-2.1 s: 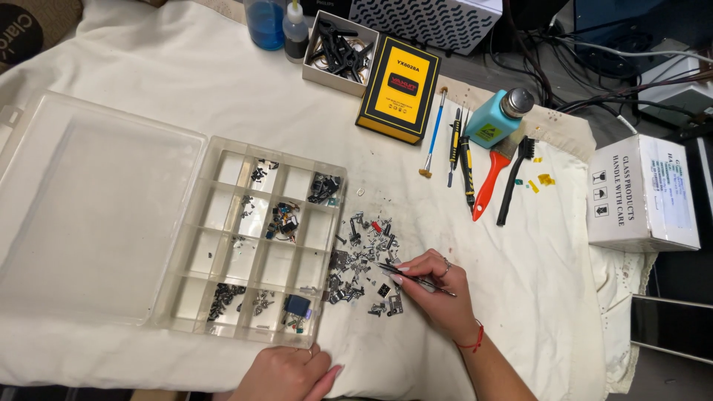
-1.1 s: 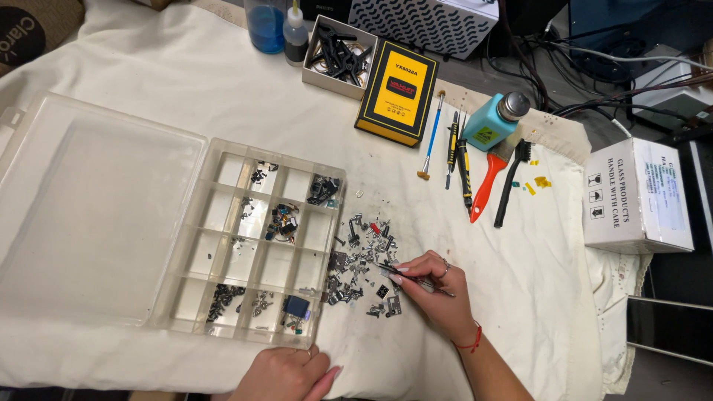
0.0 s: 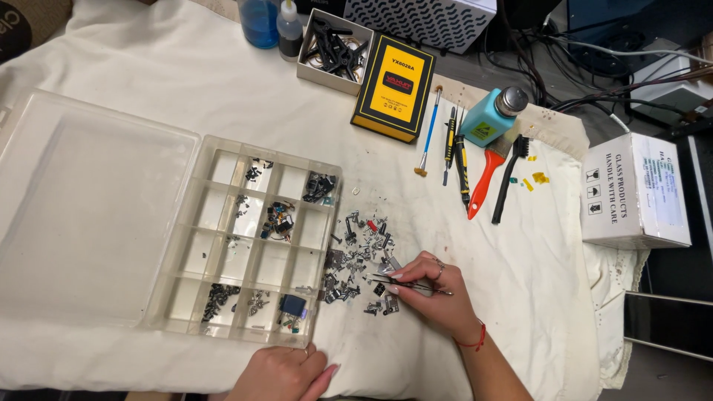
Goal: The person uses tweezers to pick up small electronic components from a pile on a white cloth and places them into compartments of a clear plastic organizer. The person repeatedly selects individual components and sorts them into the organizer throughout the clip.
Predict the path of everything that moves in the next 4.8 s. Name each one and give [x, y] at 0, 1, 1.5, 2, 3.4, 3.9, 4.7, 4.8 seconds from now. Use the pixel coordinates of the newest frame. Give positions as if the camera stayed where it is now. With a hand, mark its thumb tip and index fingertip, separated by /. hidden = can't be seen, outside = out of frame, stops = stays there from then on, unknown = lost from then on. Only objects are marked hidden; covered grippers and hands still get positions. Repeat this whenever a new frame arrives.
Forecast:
black metal tweezers: [413, 285] [418, 281] [398, 281] [253, 282] [327, 266] [432, 258] [437, 266] [433, 270]
left hand: [334, 367]/[311, 369] [334, 368]/[310, 370] [333, 372]/[309, 377] [335, 374]/[320, 372] [329, 381]/[320, 372] [333, 367]/[311, 373] stops
right hand: [391, 290]/[397, 282] [397, 284]/[404, 280] [375, 285]/[385, 279] [231, 291]/[237, 285] [303, 271]/[309, 266] [410, 257]/[417, 251] [413, 265]/[423, 260] [410, 271]/[419, 265]

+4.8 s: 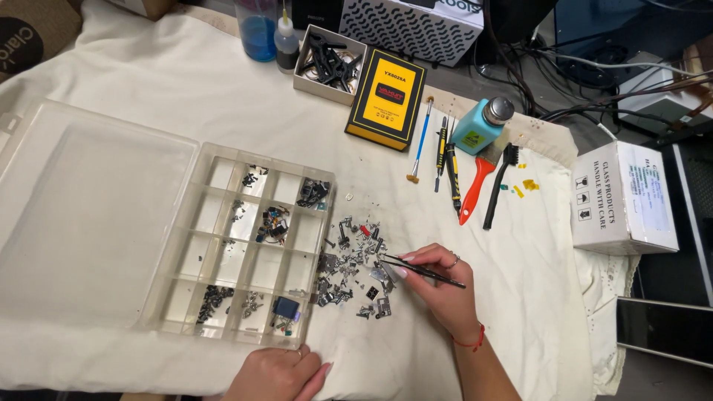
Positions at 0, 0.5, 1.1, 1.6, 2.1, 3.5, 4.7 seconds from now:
black metal tweezers: [423, 271] [425, 279] [428, 276] [425, 274] [430, 261] [419, 225] [405, 234]
left hand: [326, 366]/[308, 368] [319, 386]/[309, 392] [215, 344]/[164, 299] [208, 340]/[181, 341] [206, 342]/[175, 337] [208, 347]/[168, 336] [211, 349]/[173, 335]
right hand: [401, 272]/[410, 266] [403, 284]/[412, 273] [404, 280]/[413, 272] [402, 278]/[409, 268] [407, 260]/[409, 252] [397, 228]/[404, 221] [381, 237]/[386, 229]

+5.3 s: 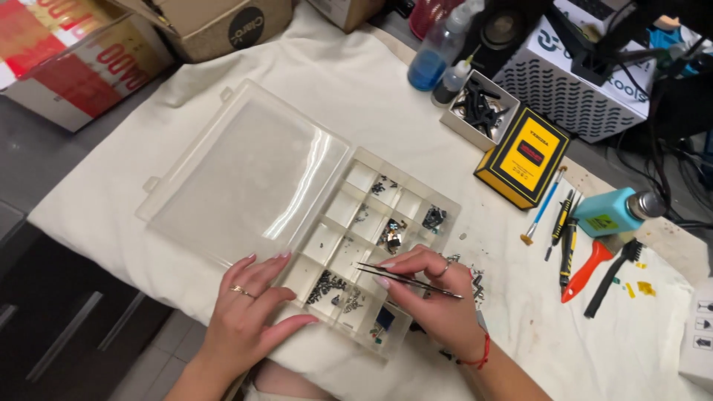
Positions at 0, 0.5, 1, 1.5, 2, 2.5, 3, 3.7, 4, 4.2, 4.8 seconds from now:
black metal tweezers: [411, 282] [339, 285] [400, 285] [544, 292] [546, 288] [536, 281] [533, 275] [536, 279] [536, 282] [535, 283] [530, 284]
left hand: [315, 321]/[290, 302] [310, 319]/[277, 275] [314, 322]/[283, 262] [317, 311]/[287, 253] [308, 310]/[279, 255] [305, 308]/[274, 260] [303, 308]/[276, 255] [305, 307]/[278, 255] [306, 306]/[277, 254] [309, 310]/[280, 257] [312, 308]/[281, 257]
right hand: [383, 281]/[389, 275] [317, 286]/[321, 281] [372, 286]/[380, 277] [514, 283]/[523, 278] [517, 279]/[525, 272] [514, 272]/[523, 263] [510, 270]/[518, 263] [511, 269]/[517, 266] [512, 270]/[517, 270] [511, 270]/[517, 270] [502, 273]/[510, 270]

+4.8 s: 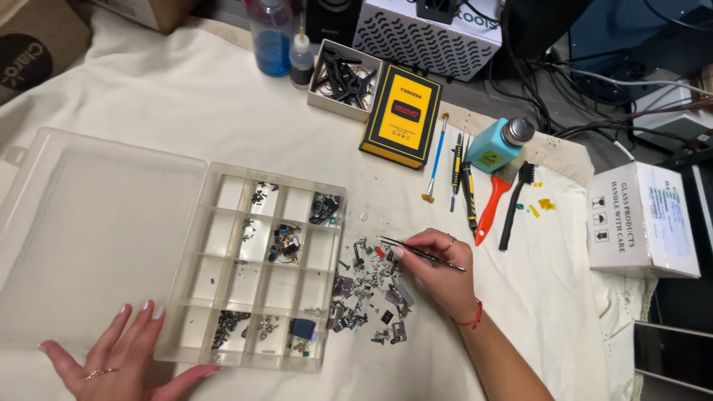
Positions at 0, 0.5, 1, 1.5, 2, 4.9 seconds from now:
black metal tweezers: [424, 254] [300, 290] [205, 344] [220, 335] [363, 278] [447, 283]
left hand: [216, 358]/[161, 318] [215, 374]/[148, 327] [212, 377]/[146, 333] [211, 378]/[146, 334] [210, 378]/[147, 328] [211, 358]/[152, 312]
right hand: [397, 252]/[404, 247] [270, 296]/[272, 286] [178, 355]/[181, 346] [193, 346]/[195, 336] [335, 281]/[343, 272] [425, 284]/[431, 281]

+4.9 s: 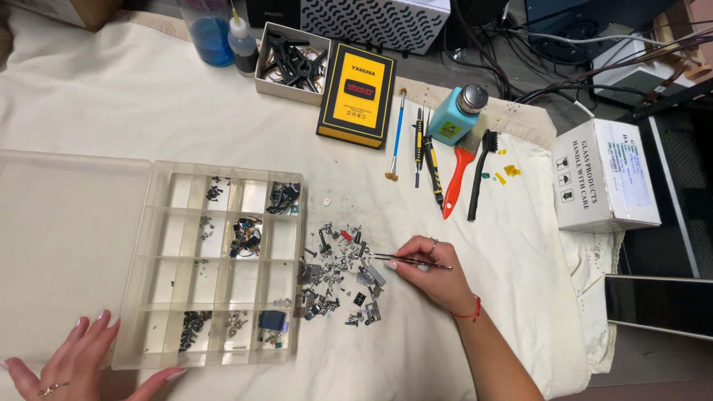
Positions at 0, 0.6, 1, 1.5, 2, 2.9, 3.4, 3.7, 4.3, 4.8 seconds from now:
black metal tweezers: [412, 261] [414, 262] [410, 272] [288, 278] [174, 289] [195, 286] [347, 247] [395, 259] [409, 267] [404, 269]
left hand: [182, 362]/[114, 324] [180, 364]/[116, 327] [178, 371]/[116, 333] [173, 384]/[100, 343] [166, 390]/[94, 353] [167, 390]/[92, 352] [172, 386]/[95, 342] [179, 387]/[112, 330] [178, 362]/[113, 330] [180, 367]/[115, 328]
right hand: [391, 264]/[396, 261] [391, 264]/[396, 262] [384, 273]/[390, 269] [261, 287]/[266, 280] [148, 301]/[154, 296] [169, 295]/[174, 289] [316, 249]/[326, 241] [366, 255]/[375, 253] [383, 263]/[389, 262] [374, 267]/[380, 264]

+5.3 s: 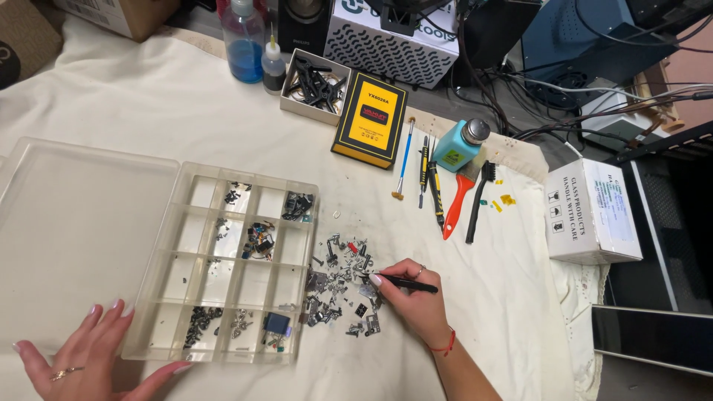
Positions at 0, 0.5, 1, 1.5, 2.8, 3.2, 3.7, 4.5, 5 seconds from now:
black metal tweezers: [407, 283] [402, 292] [397, 296] [393, 298] [392, 298] stops
right hand: [374, 278]/[379, 277] [376, 290]/[383, 283] [373, 293]/[379, 287] [370, 295]/[373, 289] [371, 299]/[373, 292] [369, 301]/[370, 292] stops

